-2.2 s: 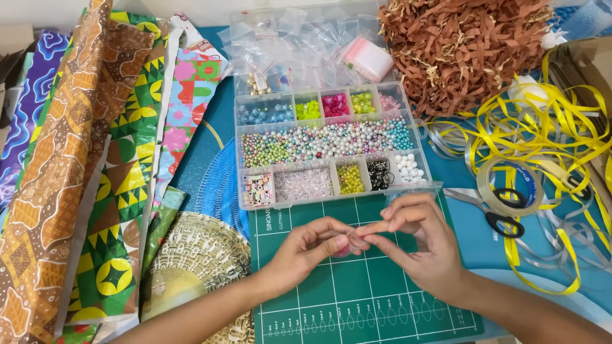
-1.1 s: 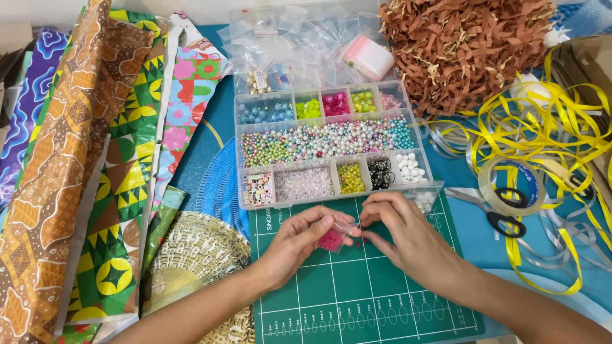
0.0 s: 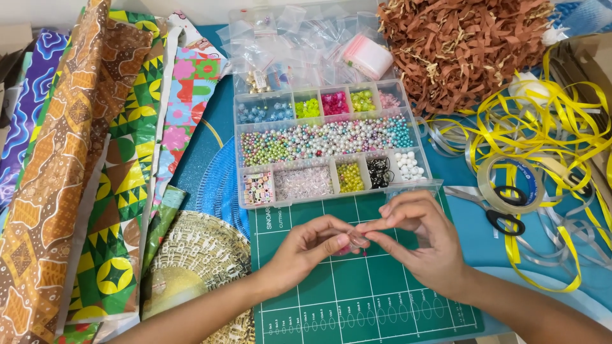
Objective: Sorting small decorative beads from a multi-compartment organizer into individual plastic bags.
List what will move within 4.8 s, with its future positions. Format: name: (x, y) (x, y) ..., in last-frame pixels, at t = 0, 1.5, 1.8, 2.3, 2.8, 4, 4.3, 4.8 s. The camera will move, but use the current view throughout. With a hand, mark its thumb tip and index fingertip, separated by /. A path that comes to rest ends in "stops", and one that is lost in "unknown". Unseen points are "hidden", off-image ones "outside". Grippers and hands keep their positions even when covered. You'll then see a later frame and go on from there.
small clear plastic bag of pink beads: (347, 244) (342, 243) (346, 243) (330, 227) (331, 229) (335, 234) (330, 228) (332, 233)
left hand: (345, 241)/(359, 235) (342, 236)/(358, 233) (345, 241)/(359, 236) (325, 214)/(345, 215) (327, 216)/(347, 215) (334, 223)/(351, 224) (326, 215)/(344, 215) (332, 221)/(349, 219)
right hand: (376, 236)/(385, 220) (377, 232)/(393, 231) (370, 243)/(386, 244) (363, 254)/(367, 245) (365, 260)/(367, 254) (381, 228)/(392, 239) (352, 255)/(365, 234) (368, 238)/(372, 227)

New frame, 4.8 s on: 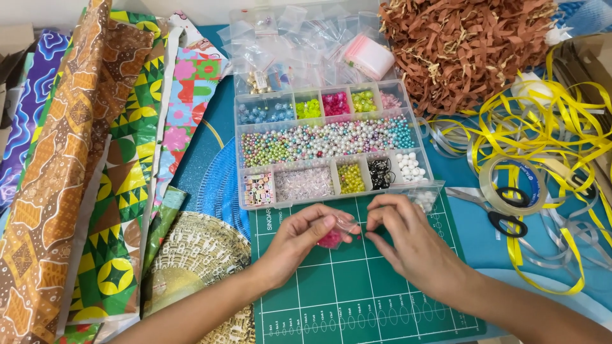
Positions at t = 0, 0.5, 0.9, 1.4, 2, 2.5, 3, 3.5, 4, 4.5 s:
small clear plastic bag of pink beads: (334, 233) (348, 241) (335, 235) (334, 233) (350, 247) (346, 244) (333, 231) (334, 233) (334, 233) (349, 242)
left hand: (333, 221)/(351, 219) (347, 242)/(360, 233) (336, 224)/(352, 222) (332, 220)/(350, 218) (350, 245)/(364, 240) (346, 241)/(360, 235) (329, 218)/(347, 216) (334, 222)/(349, 220) (334, 222)/(349, 221) (348, 242)/(360, 235)
right hand: (370, 238)/(373, 227) (379, 236)/(394, 228) (375, 228)/(378, 213) (359, 243)/(361, 220) (377, 240)/(407, 221) (369, 248)/(390, 235) (353, 243)/(357, 218) (361, 236)/(360, 215) (357, 236)/(354, 212) (377, 234)/(386, 218)

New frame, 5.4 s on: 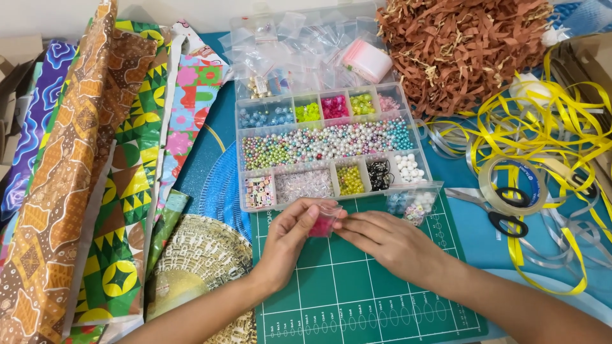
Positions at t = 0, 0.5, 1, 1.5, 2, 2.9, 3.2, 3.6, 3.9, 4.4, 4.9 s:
small clear plastic bag of pink beads: (323, 222) (340, 232) (346, 242) (344, 244) (342, 245) (342, 247) (337, 245) (324, 223) (326, 226) stops
pinch of dark pink beads: hidden hidden hidden hidden hidden (331, 105) (340, 123) (357, 239) (356, 251) stops
left hand: (318, 211)/(334, 206) (335, 229)/(350, 222) (343, 242)/(357, 234) (338, 229)/(357, 229) (338, 224)/(357, 226) (338, 226)/(357, 228) (334, 225)/(353, 228) (317, 202)/(340, 202) (322, 211)/(343, 212) stops
right hand: (360, 242)/(337, 228) (369, 233)/(374, 230) (362, 245)/(365, 228) (372, 179)/(362, 168) (335, 117)/(325, 116) (331, 104)/(326, 100) (347, 126)/(338, 119) (353, 247)/(350, 245) (356, 260)/(346, 252) (359, 260)/(346, 242) (368, 254)/(343, 233)

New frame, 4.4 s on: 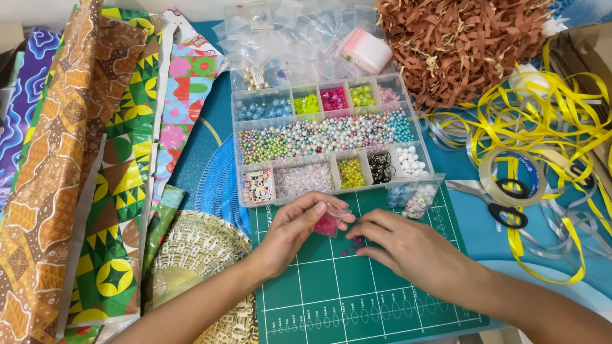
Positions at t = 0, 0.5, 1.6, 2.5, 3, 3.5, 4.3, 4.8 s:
small clear plastic bag of pink beads: (329, 222) (330, 222) (346, 229) (332, 223) (338, 226) (337, 225) (345, 228) (341, 228)
left hand: (325, 207)/(346, 207) (326, 207)/(346, 207) (342, 227)/(356, 221) (328, 209)/(348, 209) (336, 218)/(353, 215) (333, 215)/(350, 213) (341, 226)/(354, 217) (339, 223)/(353, 216)
right hand: (361, 255)/(347, 237) (369, 249)/(345, 228) (368, 223)/(372, 195) (369, 255)/(359, 229) (377, 238)/(364, 217) (355, 235)/(348, 215) (371, 222)/(375, 201) (376, 216)/(371, 200)

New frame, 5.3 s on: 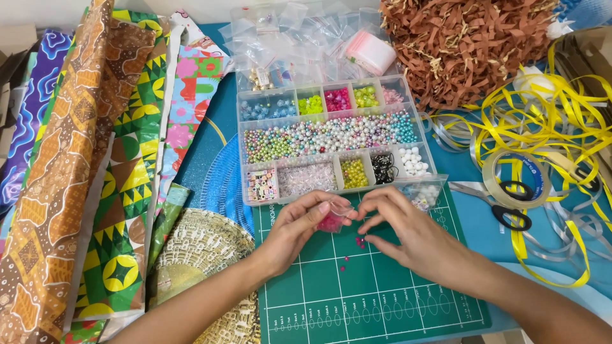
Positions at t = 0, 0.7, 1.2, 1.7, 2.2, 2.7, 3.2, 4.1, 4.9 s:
small clear plastic bag of pink beads: (333, 219) (340, 222) (347, 225) (333, 219) (332, 218) (332, 219) (342, 223) (333, 219) (336, 221)
left hand: (328, 206)/(347, 206) (337, 216)/(352, 210) (342, 224)/(354, 216) (329, 207)/(346, 205) (325, 202)/(347, 201) (326, 202)/(348, 202) (340, 215)/(355, 208) (327, 203)/(348, 200) (333, 208)/(352, 204)
right hand: (367, 242)/(359, 218) (375, 219)/(362, 199) (366, 225)/(374, 210) (383, 208)/(378, 198) (365, 243)/(358, 236) (364, 244)/(362, 240) (377, 212)/(388, 210) (378, 221)/(374, 212) (368, 227)/(364, 216)

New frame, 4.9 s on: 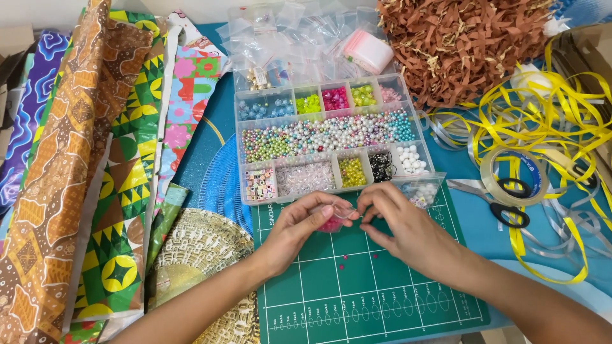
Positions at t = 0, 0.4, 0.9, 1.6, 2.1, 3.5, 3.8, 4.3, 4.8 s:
dark pink bead: (376, 256) (376, 256) (376, 256) (377, 259) (385, 208) hidden hidden hidden hidden
dark pink bead: (345, 256) (345, 256) (345, 256) (345, 256) (345, 256) (346, 259) (347, 261) (352, 214) hidden
left hand: (331, 207)/(350, 203) (343, 217)/(357, 210) (341, 217)/(356, 211) (333, 209)/(349, 205) (341, 216)/(355, 207) (330, 209)/(348, 205) (333, 212)/(347, 209) (345, 221)/(357, 213) (335, 216)/(350, 211)
right hand: (366, 226)/(362, 214) (371, 217)/(387, 205) (372, 216)/(379, 209) (380, 263)/(382, 264) (387, 210)/(388, 210) (356, 263)/(346, 265) (347, 266)/(351, 267) (360, 215)/(372, 219) (362, 249)/(363, 260)

